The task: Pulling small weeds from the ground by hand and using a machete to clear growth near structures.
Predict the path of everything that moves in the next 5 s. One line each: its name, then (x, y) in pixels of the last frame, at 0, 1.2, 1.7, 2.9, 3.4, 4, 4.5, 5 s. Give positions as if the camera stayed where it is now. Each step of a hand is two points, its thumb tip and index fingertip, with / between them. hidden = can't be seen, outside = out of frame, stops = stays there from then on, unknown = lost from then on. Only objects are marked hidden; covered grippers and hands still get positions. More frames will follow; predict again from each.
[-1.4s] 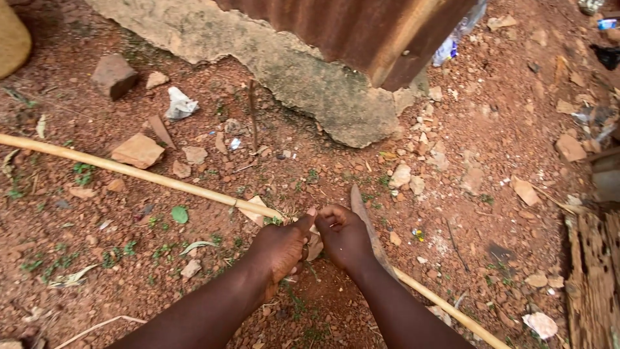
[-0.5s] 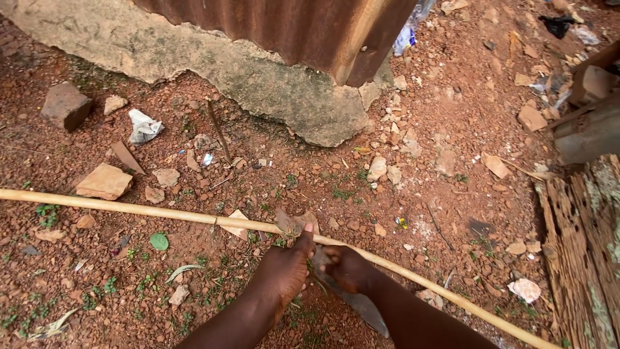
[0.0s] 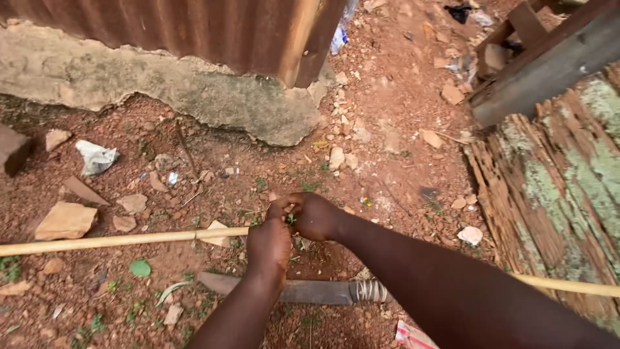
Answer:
bunch of small green weeds: (283, 221) (329, 178) (326, 178) (321, 170) (325, 156) (314, 162) (316, 152) (310, 164)
left hand: (284, 204)/(291, 228) (340, 171)/(345, 186) (336, 174)/(340, 189) (331, 162)/(340, 177) (322, 145)/(340, 160) (305, 159)/(314, 168) (307, 140)/(318, 153) (315, 148)/(317, 167)
right hand: (292, 230)/(284, 218) (321, 171)/(323, 182) (336, 165)/(335, 167) (329, 160)/(331, 173) (329, 155)/(331, 171) (325, 168)/(321, 174) (327, 148)/(317, 149) (326, 171)/(329, 174)

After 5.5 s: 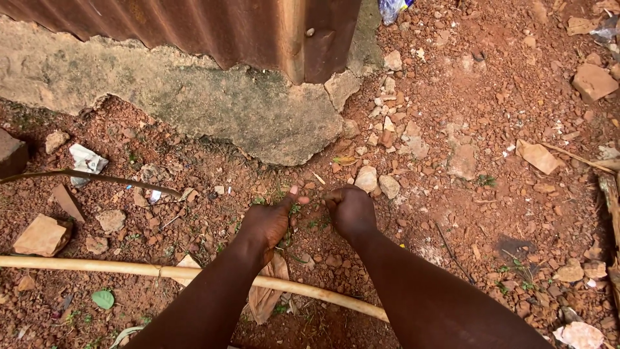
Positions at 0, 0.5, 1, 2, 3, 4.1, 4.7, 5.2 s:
bunch of small green weeds: (286, 207) (300, 207) (303, 195) (270, 208) (278, 203) (257, 220) (256, 228) (279, 194)
left hand: (298, 193)/(300, 224) (307, 197)/(308, 228) (318, 192)/(320, 214) (287, 195)/(288, 225) (296, 186)/(291, 213) (284, 220)/(280, 238) (286, 214)/(278, 249) (282, 152)/(306, 224)
right hand: (328, 205)/(323, 204) (320, 203)/(316, 201) (332, 202)/(335, 186) (330, 206)/(330, 217) (330, 221)/(337, 227) (325, 229)/(348, 234) (324, 211)/(325, 223) (316, 194)/(284, 189)

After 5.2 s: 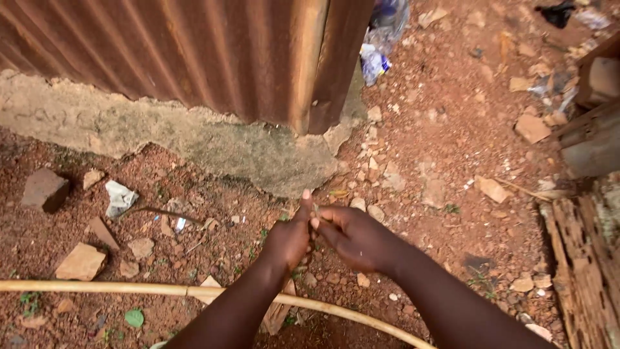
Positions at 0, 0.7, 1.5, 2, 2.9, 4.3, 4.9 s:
bunch of small green weeds: (300, 225) (328, 241) (273, 231) (224, 230) (211, 238) (253, 248) (246, 222)
left hand: (304, 198)/(317, 245) (344, 212)/(348, 224) (298, 209)/(286, 252) (247, 193)/(239, 235) (235, 214)/(243, 251) (269, 232)/(285, 243) (263, 207)/(277, 233)
right hand: (325, 224)/(303, 221) (341, 261)/(355, 277) (317, 243)/(320, 257) (288, 239)/(282, 263) (257, 231)/(258, 247) (259, 268)/(254, 272) (284, 262)/(276, 260)

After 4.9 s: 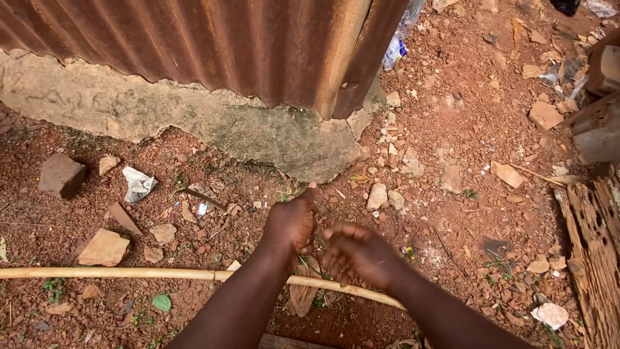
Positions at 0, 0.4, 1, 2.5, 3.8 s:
bunch of small green weeds: (293, 201) (275, 198) (247, 198) (409, 200) (577, 278)
left hand: (310, 185)/(323, 211) (298, 184)/(306, 213) (263, 185)/(278, 207) (419, 195)/(422, 233) (604, 282)/(594, 310)
right hand: (330, 240)/(319, 239) (304, 245)/(312, 245) (305, 251)/(300, 252) (458, 203)/(447, 204) (495, 282)/(506, 285)

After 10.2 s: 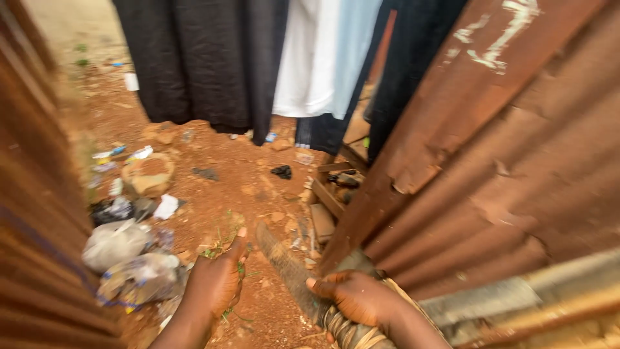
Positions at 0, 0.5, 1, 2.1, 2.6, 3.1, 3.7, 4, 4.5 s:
machete with wrapped handle: (302, 289) outside outside hidden hidden hidden hidden hidden hidden
bunch of small green weeds: (223, 248) (324, 311) outside hidden hidden hidden hidden hidden hidden
left hand: (239, 232)/(241, 272) (342, 317)/(337, 345) outside unknown
right hand: (311, 286)/(313, 308) outside outside unknown

